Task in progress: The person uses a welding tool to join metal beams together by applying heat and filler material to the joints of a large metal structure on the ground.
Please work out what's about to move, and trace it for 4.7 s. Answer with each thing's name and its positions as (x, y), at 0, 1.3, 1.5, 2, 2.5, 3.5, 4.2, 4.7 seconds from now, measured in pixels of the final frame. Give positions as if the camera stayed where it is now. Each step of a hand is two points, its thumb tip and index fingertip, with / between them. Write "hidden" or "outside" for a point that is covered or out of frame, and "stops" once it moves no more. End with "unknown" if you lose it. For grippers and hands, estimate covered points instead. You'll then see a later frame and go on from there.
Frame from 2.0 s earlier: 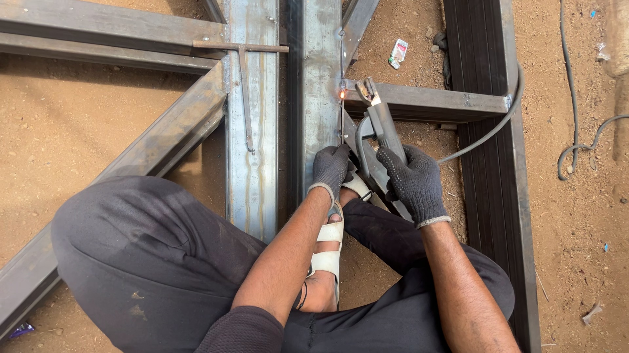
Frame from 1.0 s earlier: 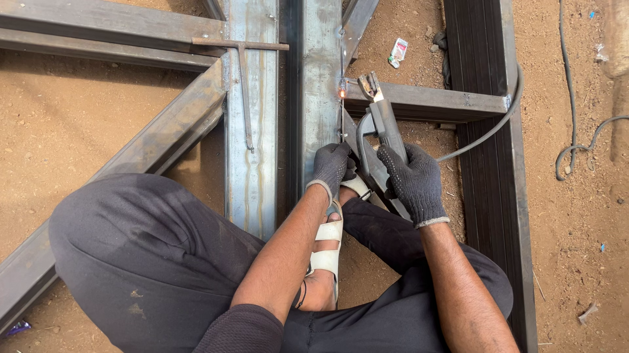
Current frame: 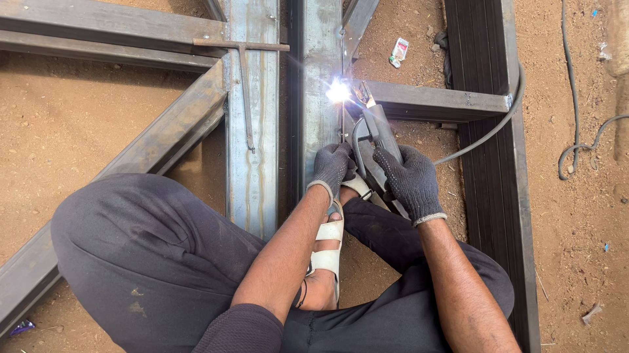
grey welding electrode holder with cable: (381, 134) (381, 135) (391, 129) (380, 136) (379, 135) (410, 123) (380, 125) (331, 86)
thin filler rod: (342, 122) (344, 125) (345, 119) (334, 120) (333, 119) (335, 115) (338, 97) (284, 18)
left hand: (348, 145)/(352, 153) (347, 140)/(355, 150) (348, 144)/(354, 155) (339, 139)/(347, 147) (339, 139)/(348, 150) (344, 134)/(352, 142) (338, 124)/(349, 129) (283, 79)/(298, 87)
right hand: (376, 153)/(386, 158) (376, 153)/(384, 157) (384, 148)/(392, 150) (375, 155)/(387, 159) (373, 154)/(384, 160) (400, 142)/(402, 149) (371, 161)/(387, 147) (361, 167)/(360, 144)

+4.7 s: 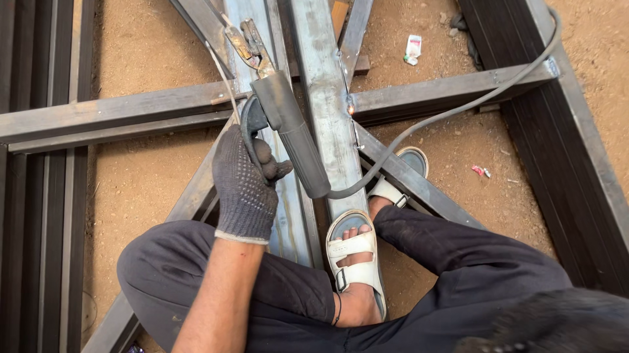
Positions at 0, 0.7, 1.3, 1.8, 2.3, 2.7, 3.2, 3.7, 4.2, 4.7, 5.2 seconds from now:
grey welding electrode holder with cable: (285, 118) (320, 129) (328, 126) (316, 131) (316, 133) (321, 134) (320, 126) (278, 115) (260, 119) (269, 115) (293, 127)
thin filler rod: (225, 82) (266, 95) (274, 88) (268, 101) (267, 97) (270, 95) (267, 88) (214, 89) (189, 102) (199, 97) (230, 104)
T-shaped metal chipping tool: (231, 99) (231, 99) (231, 99) (231, 99) (231, 99) (231, 99) (231, 99) (231, 99) (241, 104) (305, 116) (362, 125)
left hand: (239, 127)/(257, 127) (273, 133)/(287, 137) (276, 130)/(290, 140) (273, 136)/(287, 138) (275, 137)/(287, 140) (280, 137)/(293, 142) (278, 132)/(291, 135) (234, 131)/(251, 131) (215, 138)/(232, 134) (228, 135)/(242, 132) (252, 145)/(266, 145)
right hand: (328, 180)/(327, 159) (322, 178)/(317, 160) (321, 179)/(315, 163) (331, 174)/(324, 160) (329, 176)/(321, 164) (330, 176)/(321, 166) (334, 180)/(323, 171) (377, 241)/(354, 241) (257, 165)/(260, 158) (321, 165)/(326, 152) (365, 160)/(353, 165)

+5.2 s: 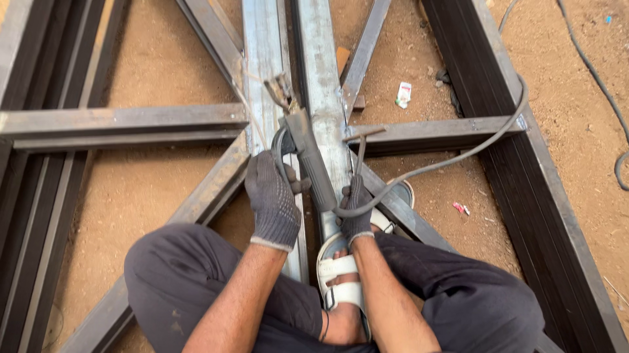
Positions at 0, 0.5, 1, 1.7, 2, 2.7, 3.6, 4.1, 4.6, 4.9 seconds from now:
grey welding electrode holder with cable: (304, 142) (305, 138) (307, 140) (304, 143) (382, 150) (366, 133) (357, 120) stops
thin filler rod: (251, 118) (251, 111) (253, 111) (256, 124) (344, 123) (332, 150) (333, 138) stops
T-shaped metal chipping tool: (361, 150) (357, 149) (257, 147) (261, 154) stops
left hand: (266, 155)/(278, 156) (265, 152)/(277, 156) (267, 149)/(281, 149) (271, 151)/(284, 148) (350, 155)/(362, 161) (339, 165)/(348, 165) stops
right hand: (361, 183)/(350, 187) (355, 185)/(343, 194) (290, 197)/(297, 189) (310, 266)/(330, 254) (364, 192)/(388, 161) (361, 164)/(384, 134) (352, 148)/(372, 126) stops

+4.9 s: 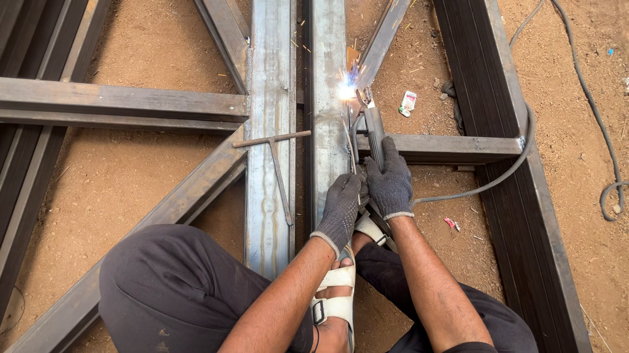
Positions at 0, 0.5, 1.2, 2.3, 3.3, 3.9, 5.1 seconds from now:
grey welding electrode holder with cable: (374, 132) (377, 135) (376, 144) stops
right hand: (367, 162)/(388, 141) (371, 164)/(393, 144) (372, 174)/(391, 153) (372, 177)/(392, 157) stops

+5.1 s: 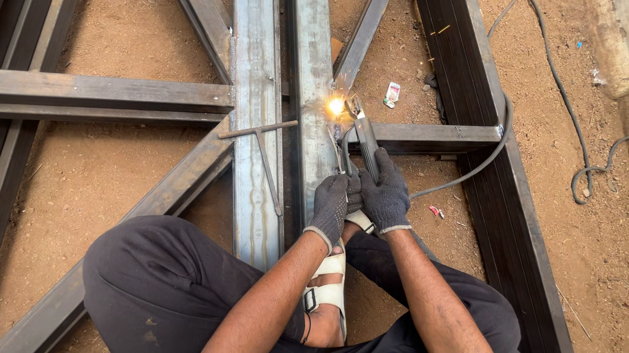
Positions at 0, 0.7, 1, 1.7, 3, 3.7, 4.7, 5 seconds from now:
right hand: (362, 172)/(382, 149) (364, 176)/(380, 157) (365, 176)/(384, 156) (367, 176)/(387, 156) (365, 178)/(382, 160) stops

